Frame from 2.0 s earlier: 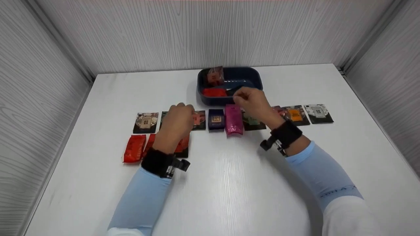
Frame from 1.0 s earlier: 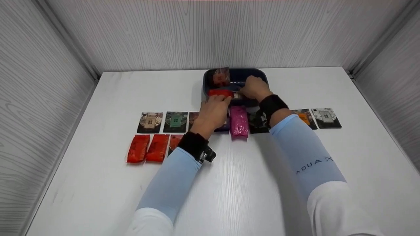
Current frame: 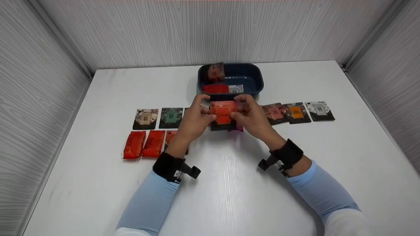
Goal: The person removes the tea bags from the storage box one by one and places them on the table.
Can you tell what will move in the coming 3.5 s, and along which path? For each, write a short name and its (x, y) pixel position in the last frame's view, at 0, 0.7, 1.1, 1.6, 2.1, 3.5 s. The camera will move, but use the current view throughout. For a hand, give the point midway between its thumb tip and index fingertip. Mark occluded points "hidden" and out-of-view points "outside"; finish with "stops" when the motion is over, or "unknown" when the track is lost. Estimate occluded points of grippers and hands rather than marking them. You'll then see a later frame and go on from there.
red and black tea sachet: (223, 115) (206, 137) (203, 142) stops
left hand: (210, 104) (201, 130) (194, 135) (200, 136) (199, 139) unknown
right hand: (229, 104) (219, 122) stops

